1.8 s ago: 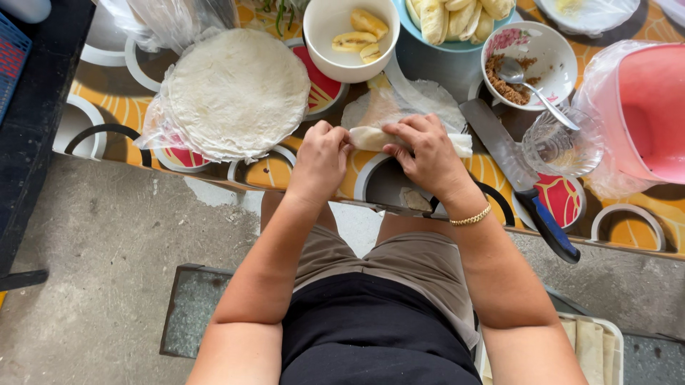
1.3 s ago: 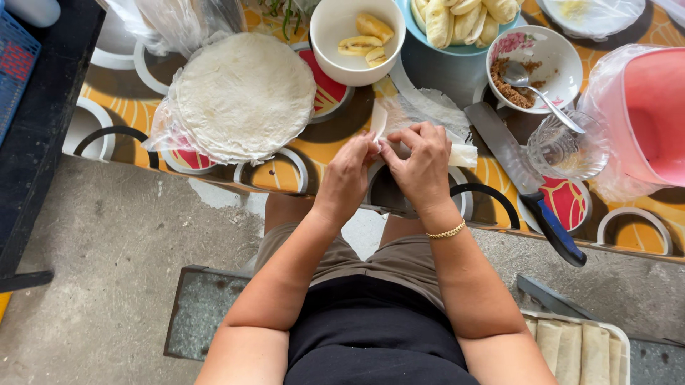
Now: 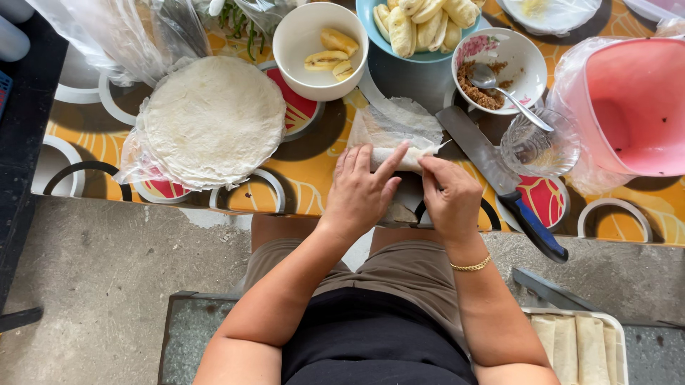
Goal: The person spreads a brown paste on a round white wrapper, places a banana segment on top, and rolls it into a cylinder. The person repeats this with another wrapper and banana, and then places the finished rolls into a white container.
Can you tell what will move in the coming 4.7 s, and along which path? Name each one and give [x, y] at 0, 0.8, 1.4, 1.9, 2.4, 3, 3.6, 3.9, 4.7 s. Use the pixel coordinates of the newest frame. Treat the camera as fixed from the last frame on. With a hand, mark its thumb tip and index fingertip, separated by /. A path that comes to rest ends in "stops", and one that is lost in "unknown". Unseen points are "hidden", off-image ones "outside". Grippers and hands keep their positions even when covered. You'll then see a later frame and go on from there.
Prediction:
white spring roll: [396, 159] [393, 153] [393, 152] [389, 155] [383, 141] [384, 130] [386, 165] [391, 174] [386, 173]
left hand: [395, 180]/[400, 144] [408, 176]/[415, 146] [407, 176]/[414, 146] [377, 167]/[384, 138] [349, 155]/[370, 132] [348, 133]/[376, 112] [373, 177]/[386, 149] [394, 202]/[395, 164] [399, 199]/[401, 166]
right hand: [424, 167]/[423, 159] [449, 147]/[445, 133] [421, 129]/[441, 105] [404, 171]/[406, 144] [417, 147]/[394, 132] [414, 125]/[393, 116] [405, 180]/[397, 154] [422, 191]/[423, 167] [400, 190]/[406, 143]

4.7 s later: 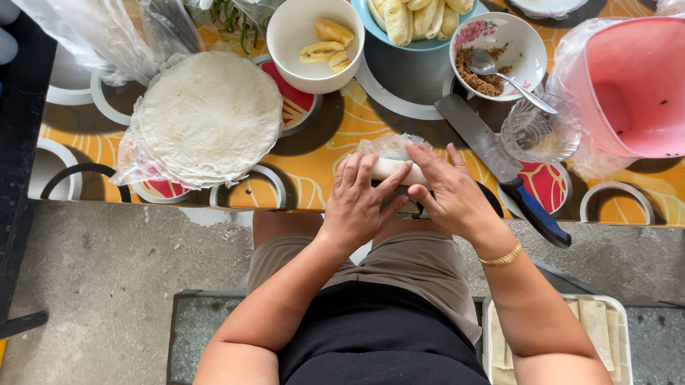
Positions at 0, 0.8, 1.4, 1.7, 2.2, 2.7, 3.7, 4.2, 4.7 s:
white spring roll: [393, 170] [377, 168] [390, 159] [389, 145] [387, 129] [455, 261] hidden hidden hidden
left hand: [406, 197]/[408, 163] [365, 184]/[377, 163] [357, 158]/[365, 142] [361, 136]/[375, 120] [378, 145]/[385, 119] [430, 222]/[440, 240] [314, 332]/[328, 316] [166, 253]/[161, 233] [161, 203]/[159, 181]
right hand: [408, 188]/[411, 139] [360, 192]/[351, 127] [417, 165]/[419, 155] [418, 138]/[420, 127] [408, 132]/[401, 117] [472, 282]/[479, 261] [614, 352]/[628, 347] [412, 221]/[415, 213] [398, 217]/[406, 210]

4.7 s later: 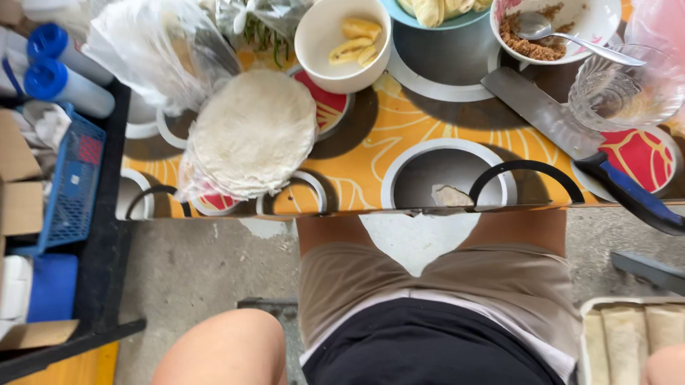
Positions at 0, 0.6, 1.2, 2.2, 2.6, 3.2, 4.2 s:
pink square plastic bowl: [664, 24] [664, 24] outside outside stops
large clear plastic bag: outside outside outside outside [421, 52] [370, 137] [467, 44]
plain white bowl: [342, 43] [342, 43] [342, 43] [342, 43] [342, 43] outside outside
few yellow banana slices: [356, 42] [356, 42] [356, 42] [356, 42] [356, 42] outside hidden
left hand: [238, 201]/[233, 179] [420, 138]/[438, 97] outside outside [323, 23]/[317, 14] [289, 122]/[276, 114] outside
right hand: [464, 185]/[473, 177] outside outside outside outside outside outside

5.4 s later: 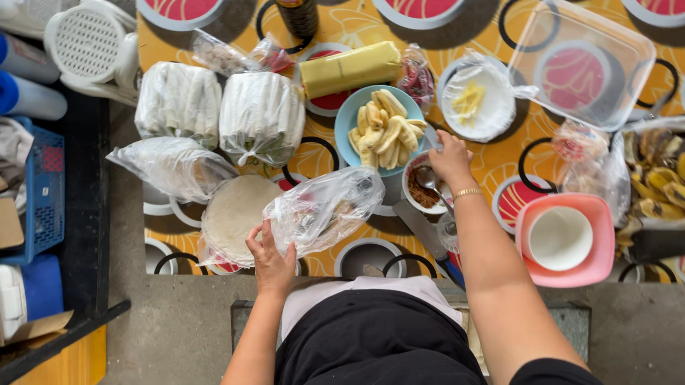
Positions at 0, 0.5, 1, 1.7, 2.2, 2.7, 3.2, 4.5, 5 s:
large clear plastic bag: [324, 209] [296, 175] [310, 152] [302, 178] [318, 178] [328, 180] [337, 194] [341, 207] [350, 203]
blue plate of peeled bananas: [380, 130] [383, 128] [377, 186] [306, 180] [295, 188] [314, 196] [314, 196] [314, 196] [353, 187]
left hand: [293, 246]/[265, 217] [288, 230]/[246, 204] [293, 212]/[286, 181] [307, 239]/[279, 223] [319, 220]/[313, 213] [305, 218]/[268, 204] [320, 279]/[321, 266] [343, 240]/[339, 239] [339, 231]/[341, 229]
right hand: [433, 147]/[437, 132] [426, 126]/[425, 116] [425, 167]/[415, 154] [339, 202]/[352, 192] [363, 159]/[361, 149] [372, 241]/[376, 233] [383, 264]/[383, 267] [357, 223]/[356, 221] [342, 273]/[333, 271]

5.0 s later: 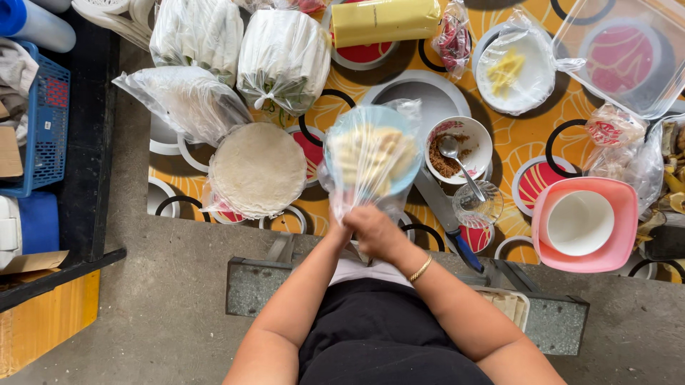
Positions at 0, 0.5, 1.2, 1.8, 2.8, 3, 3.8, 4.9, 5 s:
large clear plastic bag: [369, 160] [362, 168] [358, 207] [348, 278] [348, 265] [350, 266] [358, 249] [324, 273] [324, 273]
blue plate of peeled bananas: [371, 150] [381, 162] stops
stack of round white wrappers: [258, 170] [258, 170] [258, 170] [258, 170] [258, 170] [258, 170] [258, 170] [265, 182] [267, 186]
small clear plastic bag: [215, 201] [215, 201] [215, 201] [215, 201] [215, 201] [215, 201] [215, 201] [223, 221] [223, 227]
left hand: [353, 192]/[355, 191] [334, 246]/[338, 231] [354, 260]/[362, 262] [338, 293]/[339, 290] [349, 263]/[353, 250] [347, 275]/[355, 273] [341, 248]/[342, 246] [231, 247]/[226, 241] [226, 254]/[218, 245]
right hand: [356, 226]/[348, 222] [372, 242]/[399, 221] [374, 257]/[377, 252] [348, 275]/[348, 266] [354, 264]/[355, 262] [360, 256]/[363, 252] [378, 261]/[377, 259] [271, 225]/[276, 211] [250, 248]/[246, 234]

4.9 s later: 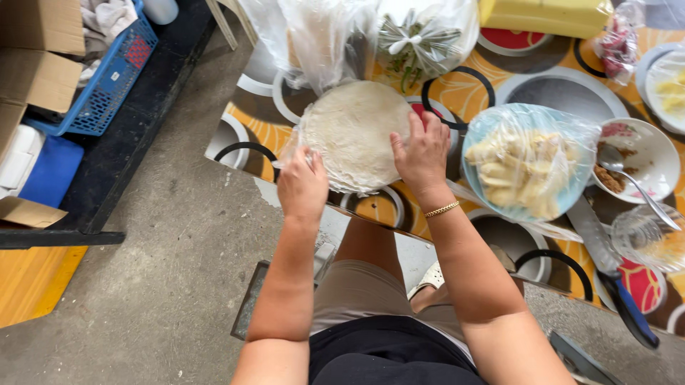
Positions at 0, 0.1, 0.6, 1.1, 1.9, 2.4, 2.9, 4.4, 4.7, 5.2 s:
stack of round white wrappers: [356, 136] [362, 135] [372, 133] [382, 123] [377, 126] [387, 117] [496, 84] [482, 247] [424, 279] [369, 203]
small clear plastic bag: [296, 153] [295, 155] [302, 150] [323, 142] [308, 154] [319, 143] [345, 143] [364, 152] [359, 184] [309, 179]
left hand: [318, 156]/[309, 152] [310, 157]/[303, 145] [312, 165]/[311, 148] [316, 167]/[318, 151] [315, 172]/[293, 141] [343, 161]/[331, 146] [370, 171]/[377, 152] [416, 177]/[418, 168] [375, 231]/[377, 210] [343, 253]/[353, 228]
right hand: [391, 134]/[411, 111] [352, 155]/[360, 126] [328, 180]/[329, 152] [389, 122]/[382, 100] [332, 148]/[337, 146] [371, 122]/[375, 120] [480, 82]/[482, 70] [495, 246]/[489, 230] [431, 262]/[415, 243] [368, 195]/[358, 184]

